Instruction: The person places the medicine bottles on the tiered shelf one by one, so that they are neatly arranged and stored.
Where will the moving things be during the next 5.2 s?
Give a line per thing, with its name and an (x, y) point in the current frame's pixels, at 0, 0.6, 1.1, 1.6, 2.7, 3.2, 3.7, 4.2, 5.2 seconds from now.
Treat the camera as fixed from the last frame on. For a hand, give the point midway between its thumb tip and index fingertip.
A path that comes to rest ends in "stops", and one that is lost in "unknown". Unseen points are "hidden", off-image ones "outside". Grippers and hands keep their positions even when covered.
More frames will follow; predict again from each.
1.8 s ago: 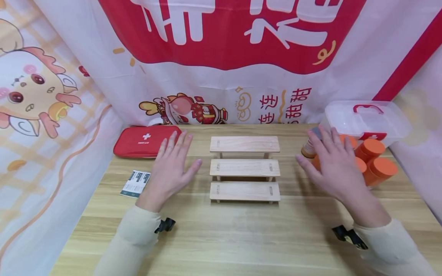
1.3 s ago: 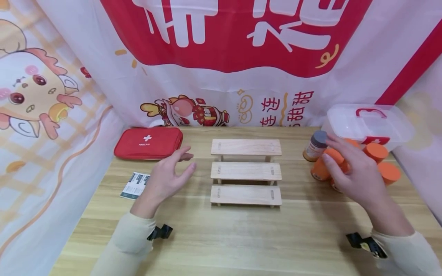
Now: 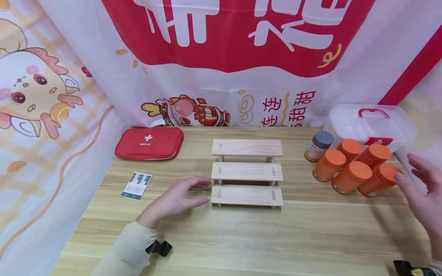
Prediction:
orange medicine bottle: (381, 179) (381, 179) (380, 179) (381, 178) (401, 176) (399, 168) (397, 159) (366, 150) (301, 139)
right hand: (398, 162) (386, 172) (378, 175) (381, 173) (407, 166) unknown

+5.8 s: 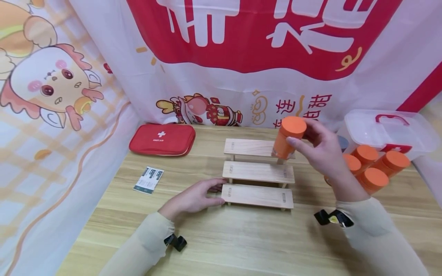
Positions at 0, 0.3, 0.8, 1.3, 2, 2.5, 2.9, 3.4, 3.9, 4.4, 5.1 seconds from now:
orange medicine bottle: (289, 137) (277, 135) (257, 133) (245, 132) stops
right hand: (287, 129) (275, 128) (255, 125) (242, 124) (241, 125) (246, 126) (261, 132) (290, 141) (332, 154) (366, 163) (381, 171)

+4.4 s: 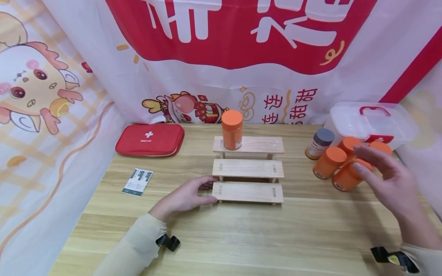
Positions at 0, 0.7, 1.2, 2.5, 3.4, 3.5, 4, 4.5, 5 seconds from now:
orange medicine bottle: (349, 176) (349, 176) (352, 175) (353, 176) (371, 170) (371, 169) (356, 157) (333, 148) (312, 139)
right hand: (351, 155) (365, 162) (357, 167) (353, 170) (373, 162) (372, 161) (356, 150) (336, 141) (314, 129)

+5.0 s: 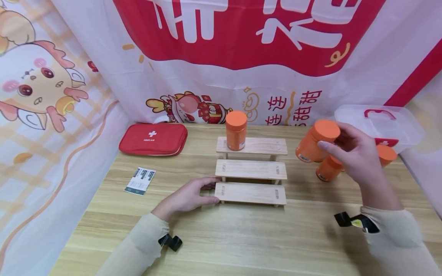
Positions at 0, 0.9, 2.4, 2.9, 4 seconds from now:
orange medicine bottle: (318, 141) (281, 132) (271, 133) stops
right hand: (319, 131) (280, 122) (269, 124) (281, 125) (344, 149)

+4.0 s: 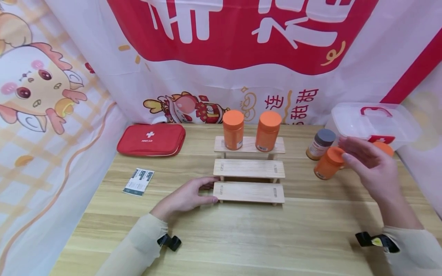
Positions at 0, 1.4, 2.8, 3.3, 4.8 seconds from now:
orange medicine bottle: (329, 163) (329, 163) (330, 161) (321, 159) (255, 158)
right hand: (341, 146) (329, 158) (334, 155) (324, 153) (258, 153)

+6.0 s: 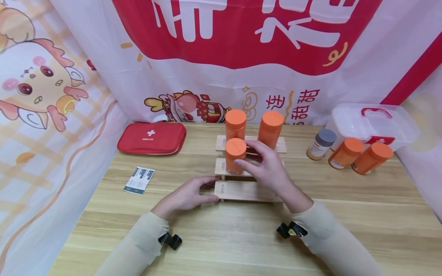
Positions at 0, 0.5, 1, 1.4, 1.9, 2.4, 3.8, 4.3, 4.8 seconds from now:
right hand: (234, 152) (234, 151) (234, 151) (239, 154) (266, 158) (307, 162) (384, 164) (382, 153) unknown

